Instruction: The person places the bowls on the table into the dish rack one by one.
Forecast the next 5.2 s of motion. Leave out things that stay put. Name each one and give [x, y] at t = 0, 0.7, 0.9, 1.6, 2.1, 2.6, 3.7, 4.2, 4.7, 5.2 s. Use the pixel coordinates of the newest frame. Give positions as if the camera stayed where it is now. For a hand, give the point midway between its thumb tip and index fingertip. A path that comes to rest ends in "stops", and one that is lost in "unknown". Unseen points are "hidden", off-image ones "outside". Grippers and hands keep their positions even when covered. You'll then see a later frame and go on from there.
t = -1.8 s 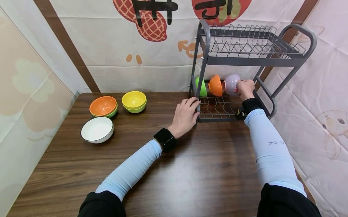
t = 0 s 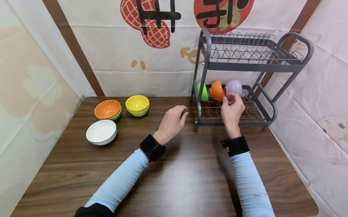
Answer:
yellow bowl: [138, 104] [138, 104] [138, 104] [138, 104] [138, 104] [138, 101] [144, 100] [154, 101] [165, 101] [176, 103]
left hand: [180, 112] [174, 115] [171, 113] [146, 106] [136, 108] [136, 109] [140, 107] [150, 108] [159, 110] [166, 113]
right hand: [218, 95] [195, 111] [187, 114] [157, 117] [147, 122] [147, 122] [155, 115] [162, 112] [169, 109] [173, 113]

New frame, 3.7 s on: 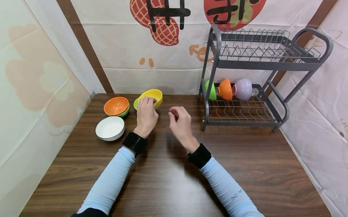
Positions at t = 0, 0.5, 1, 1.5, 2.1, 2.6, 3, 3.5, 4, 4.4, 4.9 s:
yellow bowl: [152, 98] [162, 99] [173, 99] [184, 101] [201, 101] [220, 99] [229, 97] [240, 95] [257, 87] [265, 84] [260, 89]
left hand: [148, 104] [158, 106] [167, 109] [174, 111] [189, 109] [198, 103] [204, 108] [203, 110] stops
right hand: [163, 112] [169, 111] [176, 108] [180, 111] [194, 113] [216, 110] [227, 105] [238, 100] [255, 90] [263, 85] [256, 87]

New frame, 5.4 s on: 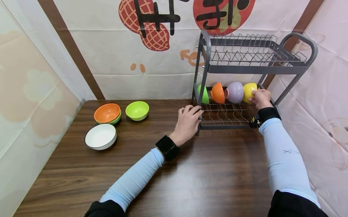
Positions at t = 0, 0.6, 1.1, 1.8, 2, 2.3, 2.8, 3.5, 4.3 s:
left hand: [195, 116] [195, 116] [195, 116] [180, 122] [175, 124] [169, 122] [144, 112] [138, 116] [134, 115]
right hand: [245, 92] [246, 93] [247, 92] [209, 109] [195, 115] [186, 118] [160, 118] [141, 122] [141, 123]

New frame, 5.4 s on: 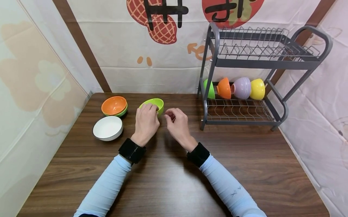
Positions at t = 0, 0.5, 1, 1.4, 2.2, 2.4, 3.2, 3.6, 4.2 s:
lime green bowl: [153, 105] [163, 106] [171, 106] [177, 106] [202, 103] [212, 102] stops
left hand: [151, 112] [160, 114] [167, 115] [170, 116] [188, 101] [192, 101] [200, 110] stops
right hand: [159, 114] [169, 113] [175, 112] [176, 116] [201, 113] [211, 112] [215, 105] [212, 105] [211, 105]

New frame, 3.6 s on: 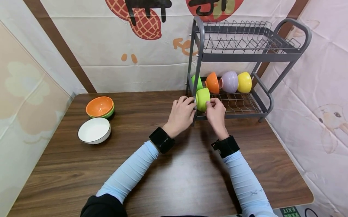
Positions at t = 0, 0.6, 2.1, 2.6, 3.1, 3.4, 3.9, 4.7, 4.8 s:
left hand: [189, 108] [188, 108] [171, 117] [160, 116] [121, 120] [106, 126] [100, 135] [95, 138] [97, 137]
right hand: [200, 101] [199, 102] [177, 112] [170, 113] [143, 116] [128, 123] [114, 132] stops

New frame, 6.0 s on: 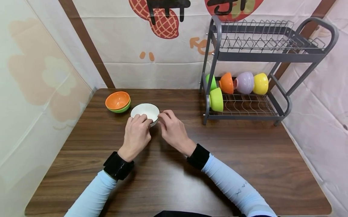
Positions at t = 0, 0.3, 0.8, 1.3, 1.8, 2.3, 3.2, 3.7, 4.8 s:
white bowl with dark rim: [145, 114] [152, 112] [164, 110] [174, 111] [182, 110] [203, 101] [236, 98] [233, 98] [233, 98]
left hand: [142, 123] [148, 123] [156, 122] [162, 119] [172, 115] [188, 107] [200, 110] stops
right hand: [152, 119] [157, 120] [166, 121] [170, 120] [183, 114] [205, 107] [236, 98] [231, 97] [232, 97]

